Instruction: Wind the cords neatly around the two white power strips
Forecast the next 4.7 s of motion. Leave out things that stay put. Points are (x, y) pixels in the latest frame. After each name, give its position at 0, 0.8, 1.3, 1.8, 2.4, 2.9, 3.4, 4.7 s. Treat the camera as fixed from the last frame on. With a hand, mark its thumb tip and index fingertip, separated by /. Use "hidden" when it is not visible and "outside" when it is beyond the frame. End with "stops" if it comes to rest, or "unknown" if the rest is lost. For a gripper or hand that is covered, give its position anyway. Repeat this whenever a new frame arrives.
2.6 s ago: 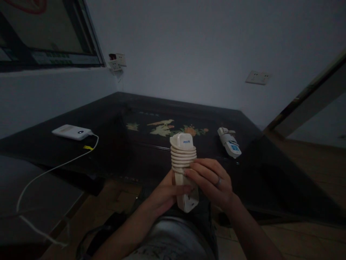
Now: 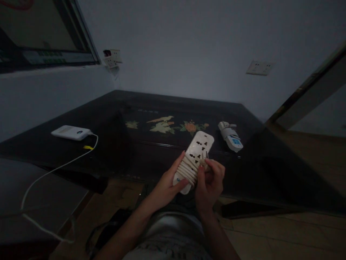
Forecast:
cream-white Philips power strip with cord: (192, 162) (193, 162) (200, 169) (188, 158) (194, 157) (190, 157) (185, 152) (190, 165)
left hand: (189, 180)/(184, 154) (186, 181)/(183, 164) (176, 200)/(191, 181) (169, 187)/(178, 174) (182, 175)/(181, 164) (183, 175)/(177, 161) (171, 165)/(179, 165) (185, 183)/(178, 156)
right hand: (203, 167)/(205, 161) (211, 165)/(223, 157) unknown

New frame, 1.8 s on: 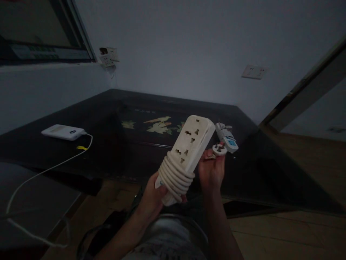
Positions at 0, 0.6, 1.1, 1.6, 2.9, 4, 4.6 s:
cream-white Philips power strip with cord: (185, 159) (191, 157) (187, 157) (182, 152) (187, 165) stops
left hand: (166, 188)/(175, 175) (179, 176)/(178, 164) (180, 176)/(174, 161) (168, 165)/(176, 166) (182, 183)/(175, 156) (183, 184)/(178, 159) (185, 184)/(180, 159)

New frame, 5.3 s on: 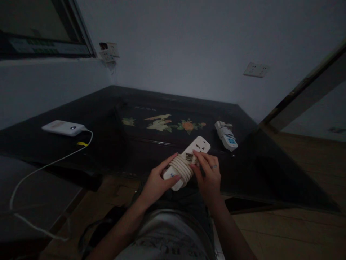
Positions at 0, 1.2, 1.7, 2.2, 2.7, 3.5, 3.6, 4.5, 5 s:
left hand: (182, 176)/(177, 155) (181, 174)/(177, 157) (182, 178)/(178, 158) (182, 177)/(176, 158) (184, 186)/(181, 163) (183, 186)/(178, 161) (184, 185)/(179, 161) (177, 163)/(184, 159) (178, 166)/(177, 157)
right hand: (194, 163)/(192, 150) (195, 163)/(191, 153) (197, 166)/(190, 157) (194, 164)/(195, 150) (197, 165)/(193, 153) (199, 167)/(193, 157) (198, 167)/(193, 157) (190, 163)/(184, 154) (191, 164)/(184, 154)

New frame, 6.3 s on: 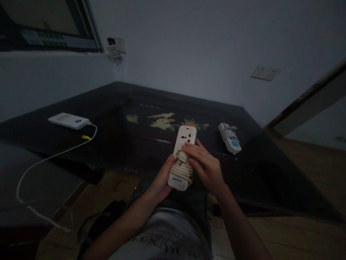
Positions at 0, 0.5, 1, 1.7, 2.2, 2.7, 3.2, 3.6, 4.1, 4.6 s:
cream-white Philips power strip with cord: (183, 157) (184, 158) (190, 171) (178, 158) (177, 164) (177, 165) (176, 165) (185, 170) (179, 171) (174, 162)
left hand: (175, 156)/(183, 155) (176, 155)/(182, 153) (182, 162)/(189, 164) (182, 167)/(153, 139) (181, 172)/(163, 148) (183, 173)/(165, 151) (184, 170)/(171, 147) (164, 153)/(168, 137) (167, 150)/(184, 150) (163, 137)/(178, 140)
right hand: (191, 159)/(182, 152) (190, 160)/(181, 151) (205, 151)/(201, 143) (196, 171)/(197, 160) (190, 186)/(195, 174) (188, 190)/(194, 179) (175, 191)/(189, 168) (181, 194)/(194, 172) (178, 196)/(189, 171) (171, 193)/(184, 163)

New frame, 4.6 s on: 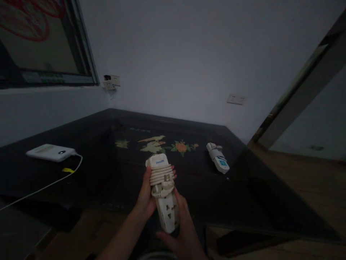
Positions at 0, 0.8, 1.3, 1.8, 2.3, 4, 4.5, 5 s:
cream-white Philips power strip with cord: (163, 190) (203, 158) (204, 153) (205, 153) (206, 154) (206, 157) stops
left hand: (152, 164)/(167, 165) (189, 168)/(190, 160) (190, 173)/(193, 168) (190, 174)/(193, 170) (190, 174)/(194, 171) (181, 150)/(189, 157) (182, 151)/(189, 156) (181, 151)/(186, 156)
right hand: (161, 229)/(173, 190) (203, 171)/(206, 158) (202, 166)/(206, 155) (203, 166)/(208, 156) (205, 169)/(205, 157) (172, 152)/(165, 152) unknown

